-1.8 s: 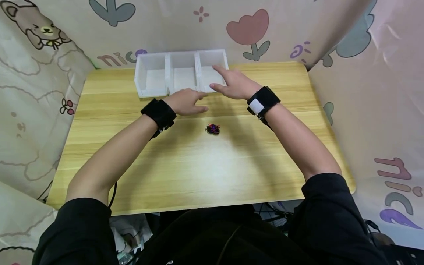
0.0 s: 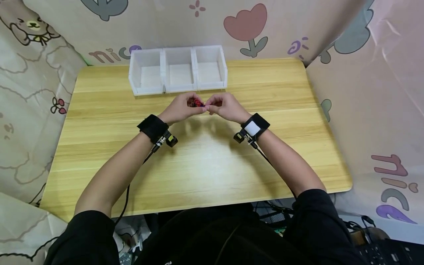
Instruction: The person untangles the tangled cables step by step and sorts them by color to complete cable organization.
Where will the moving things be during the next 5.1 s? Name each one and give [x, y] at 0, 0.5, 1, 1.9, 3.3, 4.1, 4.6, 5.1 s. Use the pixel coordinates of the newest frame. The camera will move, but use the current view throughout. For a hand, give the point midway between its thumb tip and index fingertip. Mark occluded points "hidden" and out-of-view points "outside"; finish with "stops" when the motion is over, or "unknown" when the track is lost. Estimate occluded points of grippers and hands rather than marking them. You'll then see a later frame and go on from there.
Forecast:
tangled bundle of colored cables: [195, 103] [194, 92] [185, 89] [185, 81] [186, 85] [196, 91] [192, 101] [162, 104]
thin red cable: hidden hidden [198, 100] hidden hidden hidden hidden [208, 55]
left hand: [207, 107] [206, 92] [196, 86] [198, 72] [199, 86] [203, 94] [200, 108] [172, 110]
right hand: [207, 107] [204, 99] [213, 95] [200, 84] [210, 71] [211, 75] [246, 58] [291, 38]

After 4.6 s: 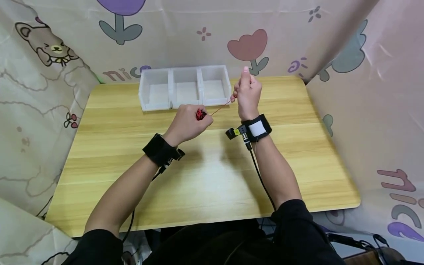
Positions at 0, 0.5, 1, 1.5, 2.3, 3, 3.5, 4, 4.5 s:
tangled bundle of colored cables: [200, 114] [172, 117] [166, 118] [166, 118] [165, 120] [173, 122] [175, 119] [177, 118] [178, 115]
thin red cable: hidden [224, 72] [224, 67] [202, 57] [198, 69] [198, 93] stops
left hand: [207, 120] [180, 123] [176, 119] [177, 117] [178, 118] [186, 120] [185, 116] [185, 115] [190, 110]
right hand: [249, 75] [289, 58] [253, 45] [234, 41] [219, 68] [212, 93] [205, 86] [182, 112] [186, 113]

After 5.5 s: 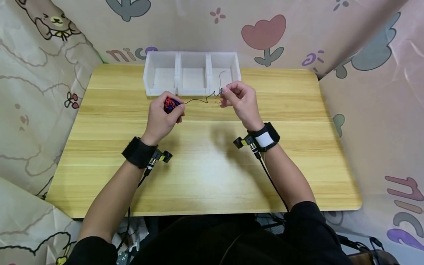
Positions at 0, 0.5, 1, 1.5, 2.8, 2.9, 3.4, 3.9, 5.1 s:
tangled bundle of colored cables: [172, 105] [190, 112] [184, 107] [160, 113] [163, 116] [163, 116] [167, 115] [170, 114] [177, 114]
thin black cable: [205, 99] [217, 95] [229, 90] [241, 85] [194, 63] [192, 66] [189, 84] stops
left hand: [185, 104] [201, 112] [197, 106] [173, 115] [175, 116] [175, 117] [179, 114] [178, 111] [186, 116]
right hand: [225, 88] [198, 96] [201, 109] [250, 84] [192, 64] [192, 63] [183, 72] [181, 110] [218, 97]

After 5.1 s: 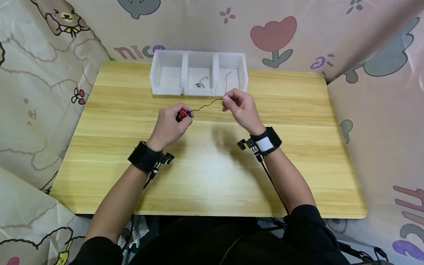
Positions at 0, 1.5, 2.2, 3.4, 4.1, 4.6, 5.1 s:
tangled bundle of colored cables: [184, 114] [201, 123] [176, 118] [175, 116] [180, 114] [181, 118] [173, 119]
thin black cable: [207, 105] [223, 114] [220, 76] [202, 82] stops
left hand: [192, 116] [201, 129] [181, 125] [186, 120] [190, 116] [192, 115] [185, 118]
right hand: [226, 98] [259, 78] [241, 46] [191, 64] [185, 91] [196, 115] [213, 108]

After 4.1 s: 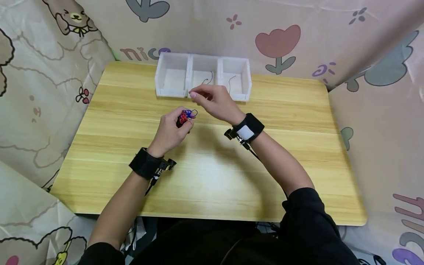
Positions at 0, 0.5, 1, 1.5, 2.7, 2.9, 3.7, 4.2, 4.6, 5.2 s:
tangled bundle of colored cables: [185, 116] [187, 120] [179, 121] [183, 121] [177, 125] [157, 122] [162, 124] [160, 126] [164, 125] [171, 124]
thin blue cable: hidden hidden [208, 116] [212, 123] [217, 115] [214, 106] [200, 65] [174, 65] [181, 77] [181, 77]
left hand: [195, 118] [198, 117] [190, 120] [195, 121] [185, 126] [168, 123] [173, 122] [172, 125] [176, 124] [184, 119]
right hand: [192, 93] [201, 117] [219, 111] [214, 100] [231, 109] unknown

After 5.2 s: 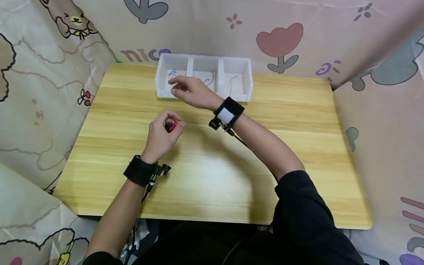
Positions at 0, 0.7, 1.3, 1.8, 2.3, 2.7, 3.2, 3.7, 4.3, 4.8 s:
tangled bundle of colored cables: [170, 126] [177, 125] [182, 123] [189, 124] [193, 128] [190, 126] [190, 128] [195, 123] [196, 124] [167, 114]
thin red cable: hidden hidden hidden hidden hidden hidden [209, 129] [208, 129] [208, 128] [225, 115]
left hand: [183, 121] [185, 117] [195, 117] [199, 118] [205, 125] [202, 125] [203, 129] [207, 122] [209, 129] [172, 114]
right hand: [171, 85] [185, 121] [192, 121] [199, 123] [205, 125] [208, 125] [222, 128] [207, 119] [214, 136] [243, 132]

